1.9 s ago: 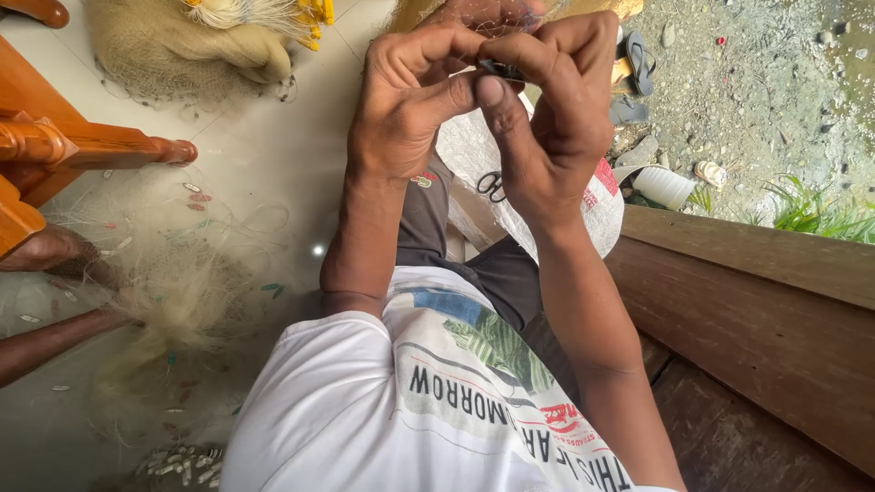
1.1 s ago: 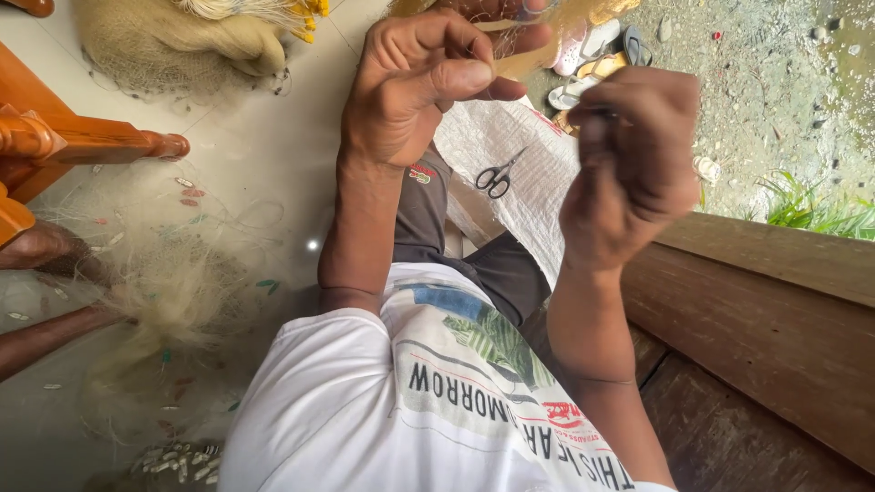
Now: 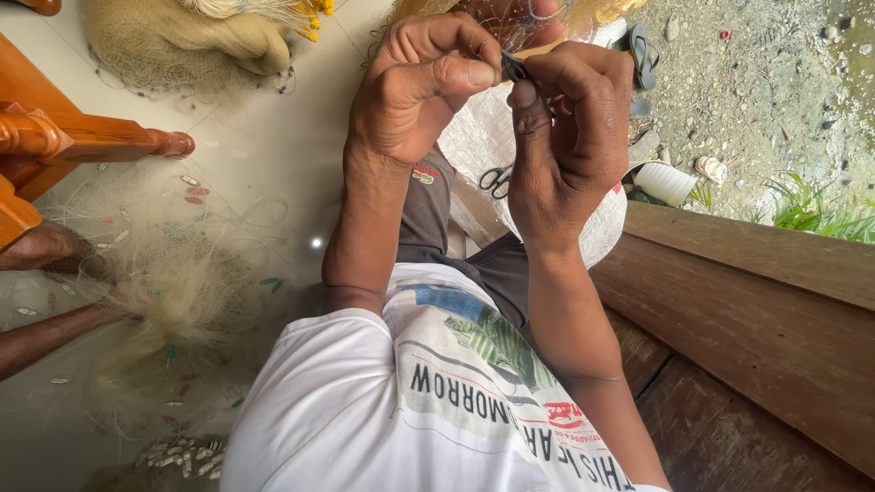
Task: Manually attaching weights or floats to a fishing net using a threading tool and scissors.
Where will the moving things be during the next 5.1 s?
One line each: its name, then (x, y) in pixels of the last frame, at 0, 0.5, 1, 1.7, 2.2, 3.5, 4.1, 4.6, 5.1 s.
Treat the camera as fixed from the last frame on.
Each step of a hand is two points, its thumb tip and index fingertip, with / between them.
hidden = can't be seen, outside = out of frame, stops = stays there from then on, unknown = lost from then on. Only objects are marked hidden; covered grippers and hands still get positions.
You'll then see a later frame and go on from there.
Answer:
black netting needle: (528, 79) (529, 35) (687, 169) (577, 160) (596, 173) (638, 132) (602, 91) (630, 108) (570, 99)
fine golden fishing net: (517, 25) (498, 17) (531, 34) (537, 41) (541, 45) (537, 48) (543, 45) (535, 49) (530, 51)
left hand: (475, 77)/(491, 63) (502, 80)/(514, 63) (508, 96)/(508, 84) (509, 95)/(508, 86) (506, 99)/(505, 91) (517, 111)/(515, 99) (513, 112)/(516, 98) (497, 106)/(505, 90) (503, 98)/(505, 92)
right hand: (520, 84)/(528, 63) (519, 59)/(521, 16) (677, 162)/(677, 157) (545, 144)/(554, 133) (564, 157)/(573, 150) (608, 130)/(608, 108) (580, 82)/(567, 84) (582, 93)/(592, 68) (556, 86)/(542, 94)

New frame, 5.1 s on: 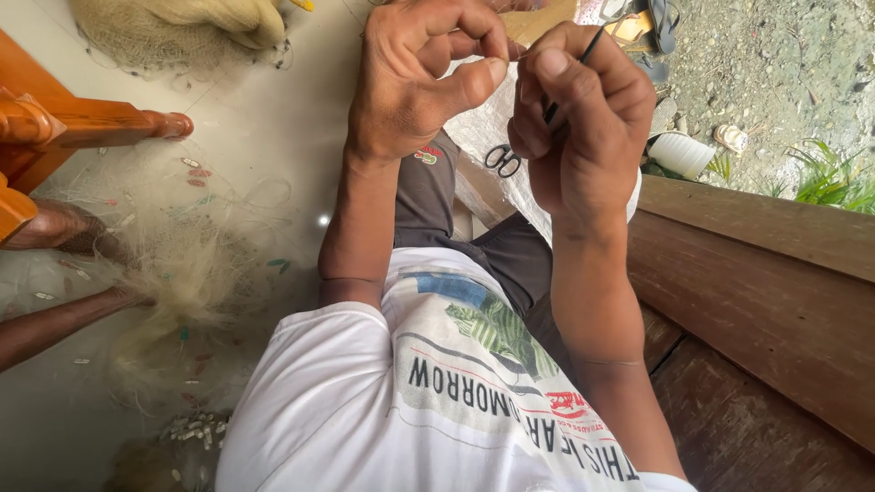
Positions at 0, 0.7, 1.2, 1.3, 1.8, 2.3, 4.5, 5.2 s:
black netting needle: (571, 74) (583, 66) (597, 110) (568, 97) (535, 65) (572, 77) (812, 175) (596, 239)
fine golden fishing net: (526, 19) (526, 19) (533, 20) (535, 21) (532, 20) (529, 20) (532, 36) (542, 41)
right hand: (556, 60)/(540, 69) (575, 46)/(556, 51) (600, 137)/(597, 45) (563, 112)/(571, 59) (536, 75)/(538, 52) (578, 90)/(633, 8) (762, 130)/(782, 121) (576, 235)/(573, 222)

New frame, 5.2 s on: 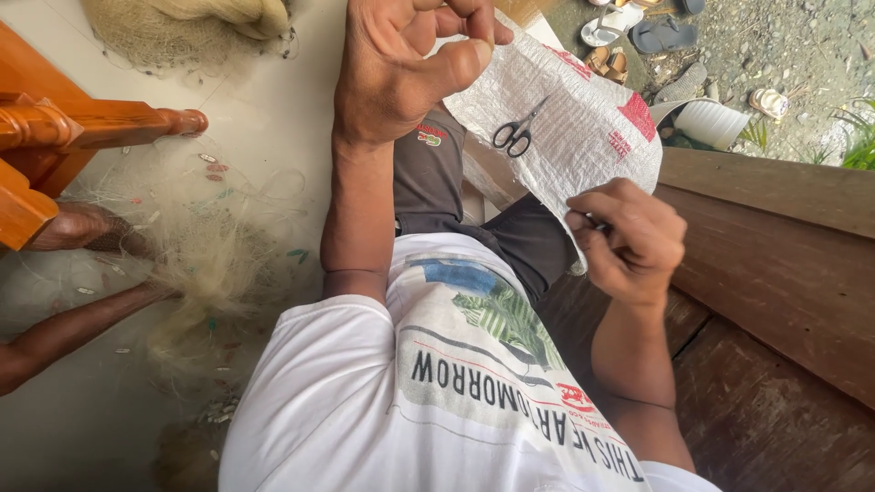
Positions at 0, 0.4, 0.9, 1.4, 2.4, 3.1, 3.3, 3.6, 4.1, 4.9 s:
black netting needle: (596, 223) (541, 236) (500, 245) (493, 235) (452, 237) (434, 196) (458, 182) (619, 129) (546, 85) (506, 85)
fine golden fishing net: (517, 10) (520, 12) outside outside outside outside outside outside outside outside
left hand: (476, 62)/(480, 30) (488, 65)/(487, 53) (505, 86)/(505, 80) (484, 35)/(486, 27) outside/(535, 1) outside outside outside outside outside
right hand: (575, 219)/(571, 206) (517, 226)/(513, 218) (485, 228)/(476, 223) (478, 217)/(469, 213) (430, 208)/(422, 205) (422, 173)/(414, 167) (444, 165)/(438, 152) (595, 84)/(609, 68) (512, 36)/(507, 26) (469, 52)/(465, 38)

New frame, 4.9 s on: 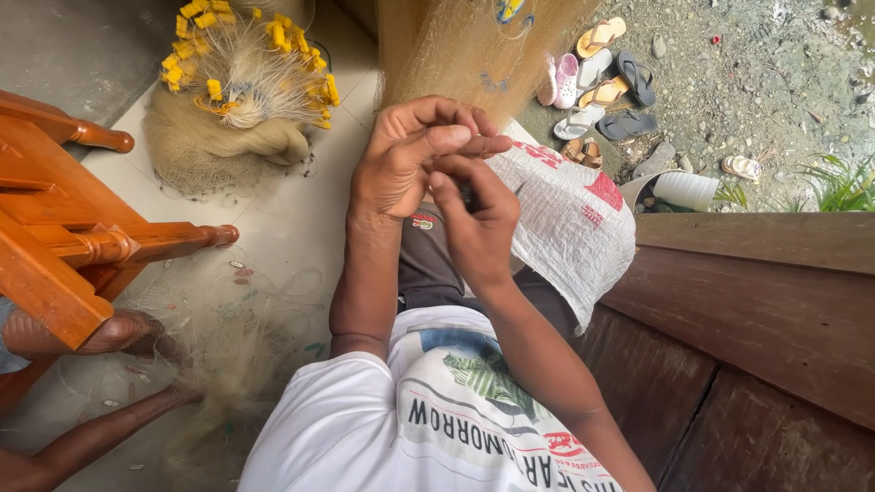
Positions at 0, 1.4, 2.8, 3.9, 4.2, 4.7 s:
black netting needle: (465, 194) (526, 163) (513, 150) (627, 373) (607, 200) (497, 112)
fine golden fishing net: (472, 55) (469, 70) (460, 88) (452, 98) stops
left hand: (460, 131)/(463, 132) (463, 112)/(472, 105) (431, 127)/(431, 116) (447, 153)/(445, 144) (439, 142)/(437, 135) (437, 145)/(441, 138)
right hand: (434, 175)/(429, 167) (512, 135)/(508, 129) (492, 136)/(487, 134) (624, 388)/(635, 357) (605, 193)/(592, 165) (487, 112)/(463, 103)

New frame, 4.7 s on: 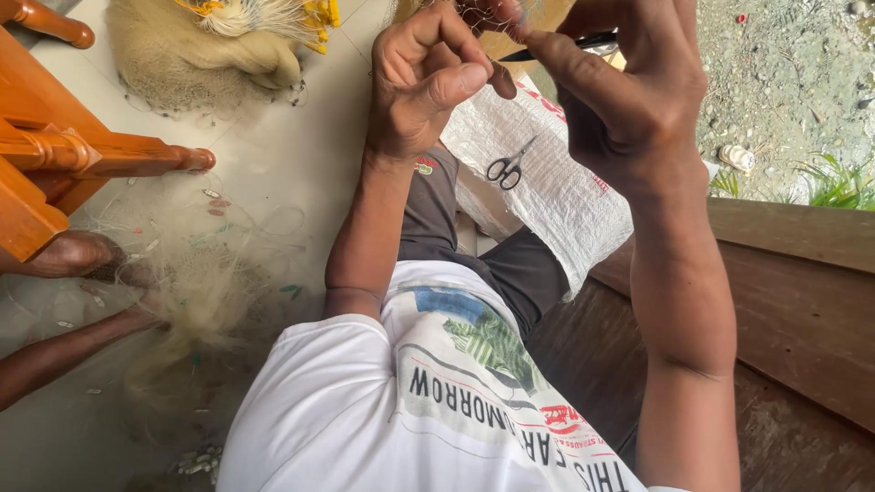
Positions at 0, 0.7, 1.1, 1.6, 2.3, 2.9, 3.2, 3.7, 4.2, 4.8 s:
black netting needle: (558, 48) (498, 86) (443, 210) (479, 129) (531, 145) (700, 157) (582, 133) (595, 189) (568, 221) (508, 253)
fine golden fishing net: (503, 22) (540, 20) (544, 20) (525, 23) (514, 28) (519, 32) (522, 32) (520, 35) (520, 36) (505, 34)
left hand: (476, 82)/(481, 74) (480, 69)/(482, 67) (475, 77)/(477, 71) (478, 84)/(476, 81) (474, 82)/(474, 76) (471, 76)/(468, 71) (464, 74)/(461, 69) (460, 71)/(461, 69) (466, 81)/(466, 77) (459, 100)/(453, 95)
right hand: (542, 48)/(523, 30) (447, 103)/(463, 103) (444, 216)/(460, 203) (486, 116)/(502, 109) (558, 160)/(553, 142) (735, 168)/(741, 144) (546, 124)/(560, 99) (552, 183)/(549, 172) (536, 226)/(527, 218) (483, 252)/(469, 253)

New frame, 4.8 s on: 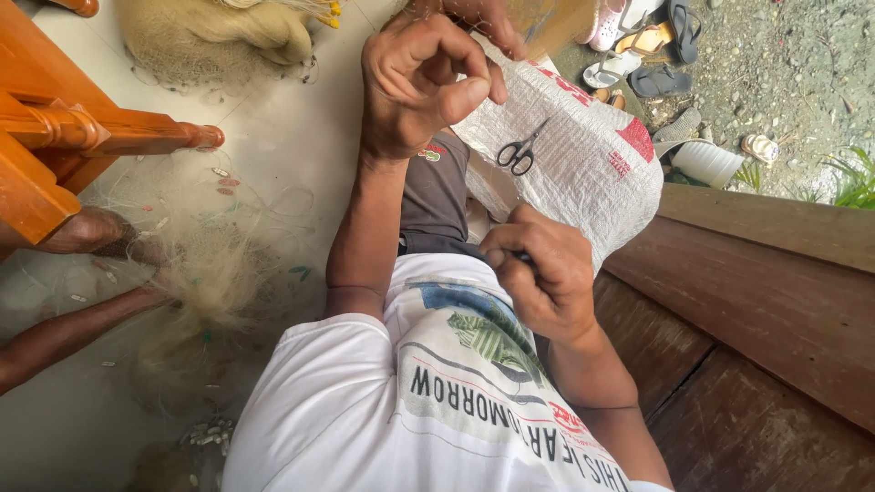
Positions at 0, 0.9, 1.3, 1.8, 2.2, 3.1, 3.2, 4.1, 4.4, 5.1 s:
black netting needle: (524, 257) (671, 171) (668, 174) (609, 189) (573, 205) (582, 191) (578, 188) (558, 198) (552, 200) (573, 191)
fine golden fishing net: (536, 22) (541, 26) (533, 20) (527, 17) (534, 23) (537, 22) (541, 22) (561, 26) stops
left hand: (481, 92)/(475, 87) (477, 72)/(482, 65) (467, 37)/(476, 30) (451, 13)/outside (449, 20)/(467, 2) (453, 8)/outside (456, 6)/outside (517, 45)/outside (510, 30)/outside (490, 30)/(507, 8)
right hand: (497, 254)/(483, 256) (640, 175)/(635, 172) (639, 173)/(630, 169) (582, 198)/(571, 188) (543, 212)/(534, 206) (551, 195)/(542, 187) (547, 191)/(541, 183) (524, 203)/(515, 198) (518, 206)/(510, 204) (544, 193)/(535, 187)

